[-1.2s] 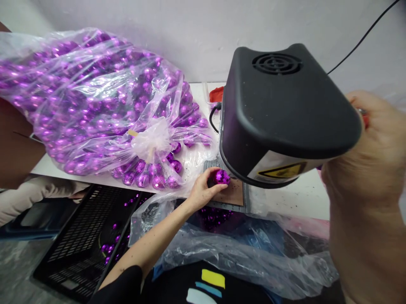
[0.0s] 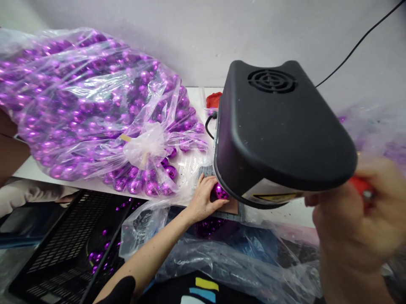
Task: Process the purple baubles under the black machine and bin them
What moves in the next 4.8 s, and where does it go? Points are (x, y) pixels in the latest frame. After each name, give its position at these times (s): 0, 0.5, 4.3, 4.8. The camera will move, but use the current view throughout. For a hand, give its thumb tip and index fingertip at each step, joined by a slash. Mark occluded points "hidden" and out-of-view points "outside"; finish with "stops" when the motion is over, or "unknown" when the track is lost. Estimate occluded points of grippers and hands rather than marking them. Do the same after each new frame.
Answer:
red machine lever handle: (360, 187) (305, 237) hidden hidden
left hand: (229, 202)/(225, 182) (230, 202)/(226, 184) (196, 128)/(194, 121) (186, 156)/(188, 154)
right hand: (317, 173)/(309, 171) (280, 218)/(276, 214) (312, 129)/(308, 140) unknown

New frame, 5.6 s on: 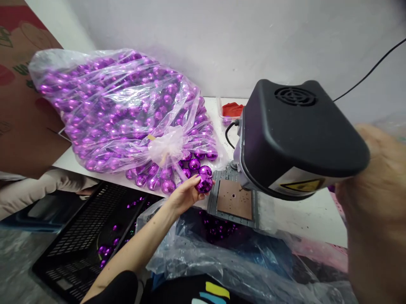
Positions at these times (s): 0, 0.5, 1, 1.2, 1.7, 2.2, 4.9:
shiny purple bauble: (204, 183) (221, 193) (232, 191) (235, 194) (236, 194) (237, 194) hidden
left hand: (200, 174)/(209, 176) (228, 196)/(224, 180) (239, 200)/(234, 187) (244, 203)/(237, 186) (243, 201)/(240, 186) (245, 205)/(241, 187) (213, 175)/(215, 165)
right hand: (332, 133)/(332, 147) (337, 132)/(325, 148) (348, 129)/(324, 146) (342, 128)/(323, 147) (338, 128)/(321, 149) (326, 208)/(320, 196) unknown

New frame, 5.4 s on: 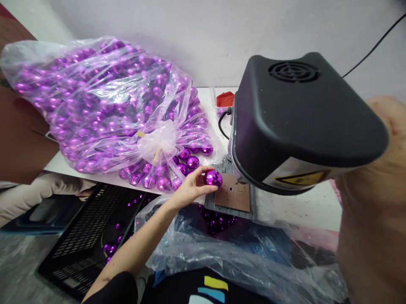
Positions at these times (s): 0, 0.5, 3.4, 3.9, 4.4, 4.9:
shiny purple bauble: (213, 179) (226, 182) (234, 188) hidden hidden hidden
shiny purple bauble: (193, 162) (193, 162) (193, 162) (193, 162) (198, 168) (204, 176)
left hand: (216, 187)/(215, 169) (231, 187)/(227, 177) (242, 197)/(237, 180) (215, 244)/(230, 221) (202, 159)/(193, 158) (202, 167)/(208, 163)
right hand: (348, 106)/(330, 134) (336, 109)/(332, 135) (350, 115)/(333, 132) unknown

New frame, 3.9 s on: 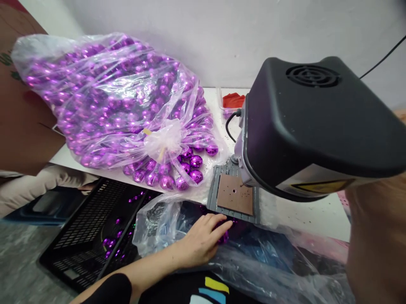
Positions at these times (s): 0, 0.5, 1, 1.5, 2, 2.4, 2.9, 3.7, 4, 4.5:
red machine lever handle: hidden outside outside outside outside outside outside (348, 238) (338, 239) (331, 239)
shiny purple bauble: (196, 161) (201, 167) (209, 176) (222, 188) (236, 188) stops
left hand: (216, 245)/(233, 223) (206, 159)/(197, 158) (207, 167)/(213, 164) (225, 187)/(224, 177) (241, 196)/(238, 180) (243, 199)/(243, 183) (246, 199)/(242, 187) (246, 200)/(242, 182) stops

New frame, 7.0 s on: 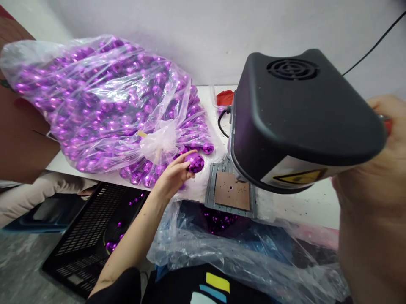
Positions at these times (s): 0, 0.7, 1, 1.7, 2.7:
red machine lever handle: (387, 127) (388, 125) (386, 126) (389, 125) (351, 218)
shiny purple bauble: (195, 163) (213, 182) (225, 181) (234, 186) (234, 185)
left hand: (190, 162)/(197, 153) (210, 175)/(216, 173) (229, 189)/(225, 173) (239, 197)/(238, 178) (241, 197)/(237, 180)
right hand: (329, 117)/(324, 124) (327, 114)/(324, 122) (331, 111)/(326, 123) (331, 114)/(325, 121) (306, 198)/(311, 191)

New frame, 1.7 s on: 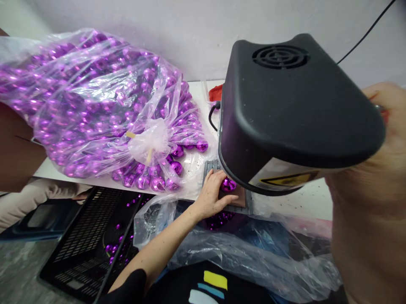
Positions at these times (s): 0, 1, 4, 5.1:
red machine lever handle: (384, 116) (344, 216) hidden (384, 117)
shiny purple bauble: (176, 168) (176, 168) (203, 175) (228, 183)
left hand: (234, 195)/(233, 175) (236, 194)/(232, 177) (194, 166)/(205, 170) (230, 192)/(230, 176)
right hand: (323, 107)/(316, 114) (299, 196)/(304, 188) unknown

